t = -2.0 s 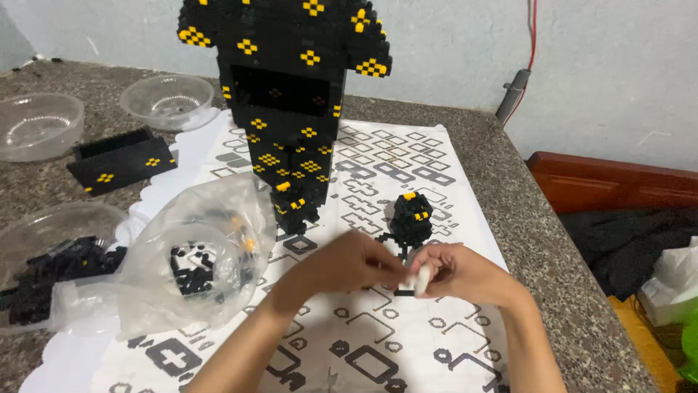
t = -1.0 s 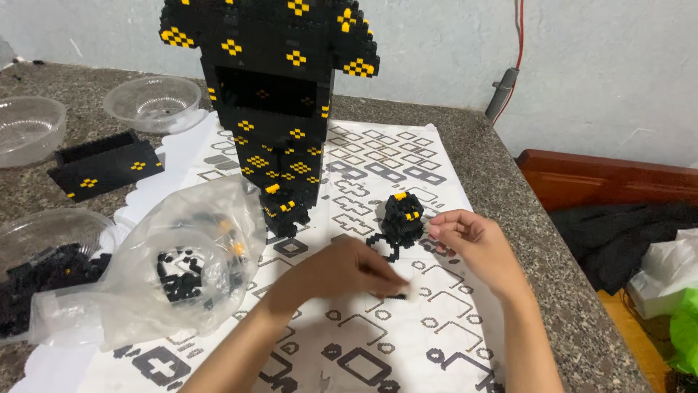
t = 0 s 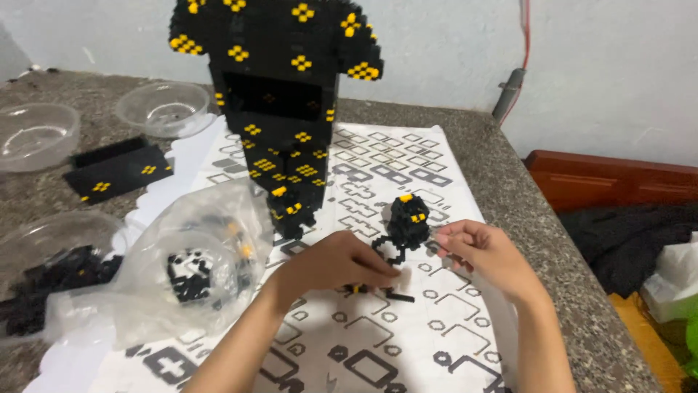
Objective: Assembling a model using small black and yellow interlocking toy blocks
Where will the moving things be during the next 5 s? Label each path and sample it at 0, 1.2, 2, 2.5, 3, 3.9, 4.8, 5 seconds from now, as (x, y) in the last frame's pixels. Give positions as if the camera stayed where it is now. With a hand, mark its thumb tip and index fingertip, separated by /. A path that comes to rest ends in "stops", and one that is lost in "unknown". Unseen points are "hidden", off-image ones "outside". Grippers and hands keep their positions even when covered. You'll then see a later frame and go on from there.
small white plastic hammer: (401, 278) (391, 272) (394, 246) (365, 233) (381, 245) (418, 276) (385, 261) (395, 263)
left hand: (389, 288)/(395, 276) (383, 275)/(383, 266) (384, 252)/(387, 243) (350, 236)/(358, 230) (382, 263)/(384, 252) (397, 279)/(407, 271) (375, 274)/(379, 266) (383, 269)/(387, 264)
right hand: (442, 244)/(437, 240) (435, 272)/(425, 254) (442, 261)/(432, 241) (447, 248)/(441, 233) (446, 247)/(441, 235) (411, 301)/(415, 285) stops

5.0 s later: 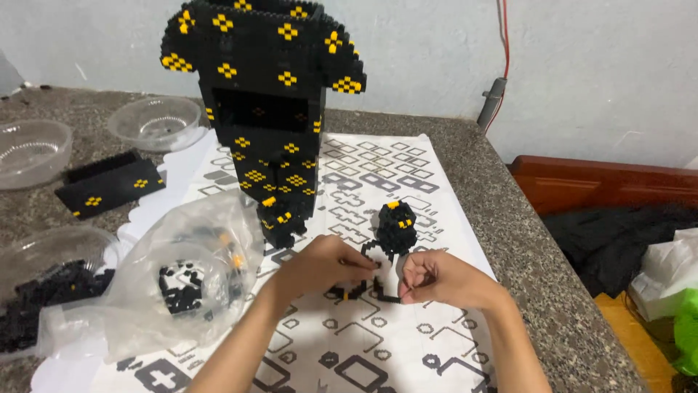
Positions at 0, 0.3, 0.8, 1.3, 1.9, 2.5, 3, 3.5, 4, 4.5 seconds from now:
small white plastic hammer: (383, 266) (377, 233) hidden hidden hidden hidden hidden hidden hidden hidden
angular black block strip assembly: (383, 295) (382, 292) (388, 243) (389, 238) (388, 237) (386, 238) (367, 222) (377, 237) stops
left hand: (371, 273)/(375, 268) (370, 244)/(372, 242) (369, 224)/(375, 226) (379, 244)/(380, 240) (380, 244)/(383, 238) (381, 243)/(384, 236) (375, 236)/(375, 233) (383, 250)/(387, 245) (384, 257)/(382, 252) (381, 256)/(379, 246)
right hand: (401, 303)/(403, 289) (404, 298)/(407, 287) (408, 267)/(429, 257) (413, 251)/(441, 250) (407, 249)/(436, 251) (406, 248)/(432, 253) (399, 260)/(424, 259) (191, 287)/(175, 283) (194, 292)/(186, 291) (163, 301)/(176, 280)

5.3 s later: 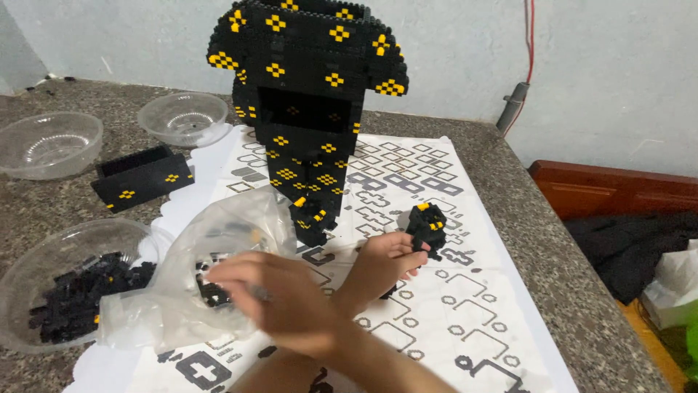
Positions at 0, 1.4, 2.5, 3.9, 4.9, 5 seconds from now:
angular black block strip assembly: (418, 242) (391, 216) (395, 215) (401, 226) stops
tiny black block: hidden (472, 210) (444, 212) (435, 220) (424, 225) (421, 228)
left hand: (425, 257)/(428, 251) (400, 228)/(399, 227) (403, 227)/(402, 224) (409, 235)/(406, 232) (415, 242)/(408, 235) (416, 244)/(411, 240)
right hand: (225, 285)/(210, 274) (480, 210)/(472, 211) (450, 220)/(451, 211) (442, 228)/(439, 218) (437, 234)/(430, 224) (434, 237)/(427, 227)

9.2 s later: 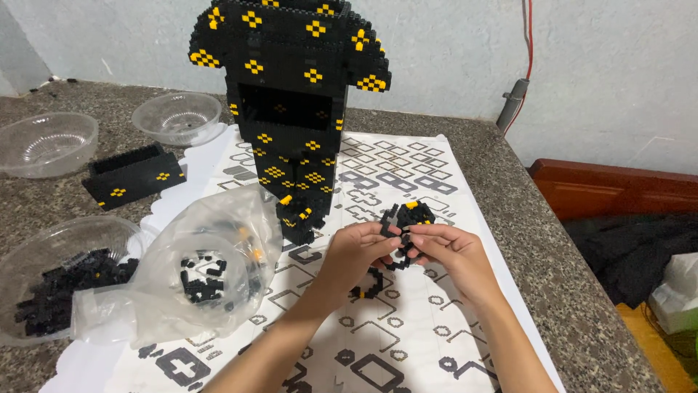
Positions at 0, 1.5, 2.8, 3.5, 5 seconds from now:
small white plastic hammer: hidden (407, 241) (423, 257) (436, 271) (422, 275)
angular black block strip assembly: (393, 226) (400, 291) (403, 297) (400, 308) (400, 308)
left hand: (397, 244)/(396, 236) (391, 248)/(392, 250) (405, 266)/(418, 255) (420, 280)/(424, 275) (406, 278)/(413, 273)
right hand: (413, 241)/(410, 229) (420, 306)/(413, 280) (409, 310)/(400, 277) (445, 255)/(435, 252) (445, 249)/(440, 234)

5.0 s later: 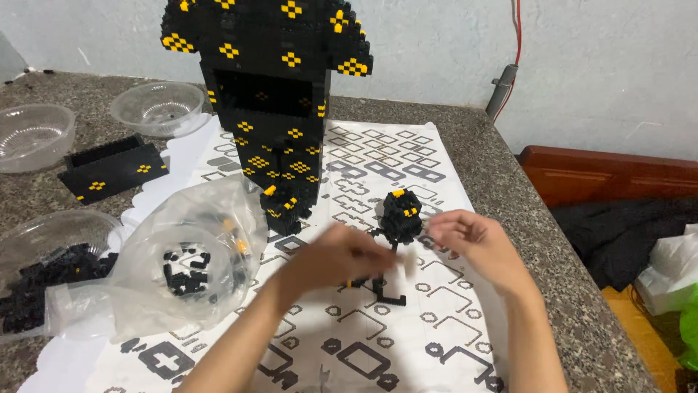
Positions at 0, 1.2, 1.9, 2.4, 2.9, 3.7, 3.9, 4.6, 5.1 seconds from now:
small white plastic hammer: (408, 263) (390, 269) (381, 264) (377, 274) (378, 251) (373, 220) (363, 214) hidden hidden
angular black block strip assembly: (386, 297) (386, 297) (386, 297) (386, 297) (386, 297) (386, 297) (386, 297) (377, 291) (390, 242)
left hand: (392, 266)/(399, 261) (377, 281)/(380, 266) (369, 274)/(375, 260) (367, 281)/(374, 268) (367, 262)/(373, 246) (369, 229)/(367, 221) (364, 218)/(360, 217) (356, 212)/(361, 212) (390, 241)/(393, 231)
right hand: (432, 237)/(427, 221) (442, 225)/(437, 217) (431, 239)/(426, 235) (435, 235)/(430, 233) (435, 236)/(431, 234) (431, 236)/(429, 233) (431, 242)/(428, 237) (398, 291)/(399, 274) (417, 263)/(415, 246)

